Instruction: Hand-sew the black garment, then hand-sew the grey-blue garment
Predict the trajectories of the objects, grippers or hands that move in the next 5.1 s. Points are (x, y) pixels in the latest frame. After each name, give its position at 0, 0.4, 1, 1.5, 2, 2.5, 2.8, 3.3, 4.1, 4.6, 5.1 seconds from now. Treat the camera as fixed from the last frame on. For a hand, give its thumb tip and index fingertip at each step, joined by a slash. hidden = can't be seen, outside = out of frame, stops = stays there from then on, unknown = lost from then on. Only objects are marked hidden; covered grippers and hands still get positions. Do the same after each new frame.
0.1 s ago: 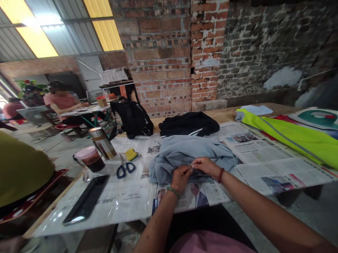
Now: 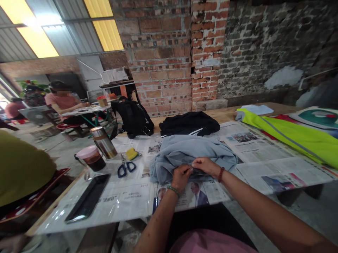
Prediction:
grey-blue garment: (191, 155) (191, 155) (190, 157) (192, 156) (192, 156) (190, 157) (194, 156) (199, 155) (196, 159) stops
sewing needle with thread: (191, 166) (194, 162) (196, 135) (207, 119) (211, 118) (202, 144) hidden hidden hidden hidden hidden
black smartphone: (89, 197) (89, 197) (89, 197) (89, 197) (89, 197) (89, 197) (89, 197) (89, 197) (89, 197) (91, 195) (94, 191)
left hand: (192, 170)/(194, 172) (191, 170)/(193, 174) (191, 170)/(193, 172) (192, 170)/(193, 171) (191, 170)/(193, 170) (191, 169)/(193, 170) (191, 173)/(196, 171) (180, 161)/(181, 163) (146, 192)/(151, 189) (102, 194)/(85, 194) (106, 189)/(92, 192)
right hand: (192, 166)/(193, 167) (194, 155)/(196, 159) (198, 135)/(197, 135) (209, 119)/(208, 119) (213, 120)/(209, 119) (204, 145)/(201, 146) (215, 162)/(210, 161) (220, 160)/(215, 160) (220, 163)/(215, 162) stops

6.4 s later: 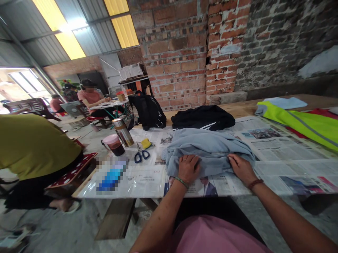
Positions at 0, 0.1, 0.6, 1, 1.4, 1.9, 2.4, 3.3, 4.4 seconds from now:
left hand: (199, 165)/(200, 159) (196, 164)/(199, 158) (187, 156)/(190, 150) (213, 175)/(215, 167) (206, 169)/(211, 168) (209, 169)/(210, 172) (210, 170)/(211, 173) (208, 167)/(211, 169) (205, 167)/(206, 172)
right hand: (230, 158)/(227, 157) (230, 158)/(227, 157) (230, 156)/(226, 155) (230, 155)/(226, 154) (230, 155)/(226, 154) (220, 159)/(213, 158) (219, 166)/(212, 167) (212, 164)/(203, 157) (209, 167)/(206, 168)

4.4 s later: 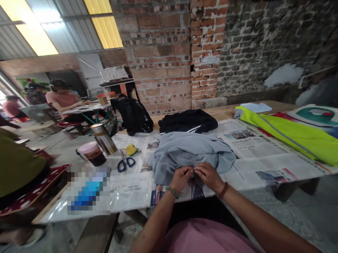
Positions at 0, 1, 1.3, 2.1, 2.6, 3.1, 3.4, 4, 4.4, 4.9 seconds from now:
sewing needle with thread: hidden (193, 138) (202, 120) (209, 125) (242, 165) (209, 177) (196, 182) (194, 176) (193, 173) (195, 164)
left hand: (192, 171)/(193, 176) (193, 170)/(194, 174) (193, 170)/(194, 174) (192, 180)/(193, 171) (190, 177)/(193, 178) (189, 174)/(192, 175) stops
right hand: (196, 171)/(193, 172) (196, 139)/(197, 138) (203, 120)/(204, 120) (212, 125)/(211, 125) (245, 168)/(242, 166) (237, 187)/(231, 192) (197, 184)/(197, 190) (197, 179)/(195, 183) (195, 176)/(193, 178) (197, 164)/(196, 167)

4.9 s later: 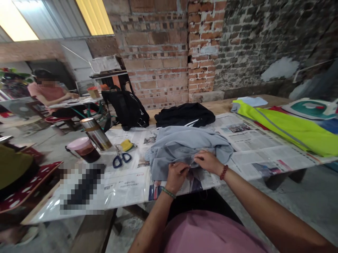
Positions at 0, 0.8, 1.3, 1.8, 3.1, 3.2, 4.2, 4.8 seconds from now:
sewing needle with thread: (193, 159) (193, 158) (190, 158) (190, 147) (203, 105) (202, 105) hidden hidden
right hand: (196, 159)/(194, 162) (193, 157)/(195, 161) (190, 159)/(190, 161) (190, 147)/(191, 149) (204, 107)/(203, 108) (202, 109)/(201, 110) (195, 159)/(190, 160) (191, 157)/(183, 154)

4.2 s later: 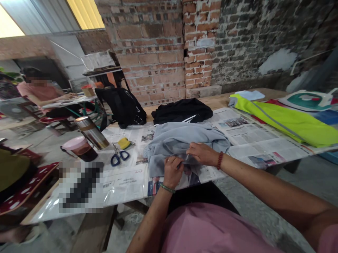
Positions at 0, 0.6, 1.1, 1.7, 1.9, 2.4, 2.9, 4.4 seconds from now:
sewing needle with thread: hidden hidden hidden hidden hidden (182, 156) (184, 125) (200, 150)
left hand: (180, 163)/(185, 162) (183, 163)/(186, 163) (183, 162)/(184, 162) (181, 162)/(183, 159) (181, 162)/(182, 158) (180, 163)/(182, 157) (180, 161)/(180, 155) (181, 166)/(183, 167)
right hand: (192, 155)/(187, 156) (187, 153)/(179, 150) (191, 153)/(184, 151) (184, 163)/(183, 163) (184, 163)/(183, 165) (186, 154)/(185, 156) (185, 126)/(186, 126) (202, 150)/(201, 150)

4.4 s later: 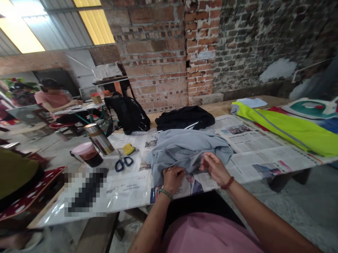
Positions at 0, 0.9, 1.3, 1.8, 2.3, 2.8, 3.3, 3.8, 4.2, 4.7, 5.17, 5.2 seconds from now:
sewing needle with thread: (203, 156) (193, 177) (189, 173) (188, 172) (195, 165) (189, 162) (192, 164) (193, 163) (193, 161) (183, 165) (186, 167) (186, 167)
right hand: (205, 156)/(205, 157) (193, 179)/(194, 183) (192, 176)/(190, 181) (191, 174)/(190, 180) (195, 165)/(195, 169) (192, 163)/(189, 163) (196, 168)/(192, 165) (194, 165)/(193, 167) (197, 162)/(193, 161) (193, 177)/(191, 180) (188, 168)/(187, 173) (188, 168)/(187, 173)

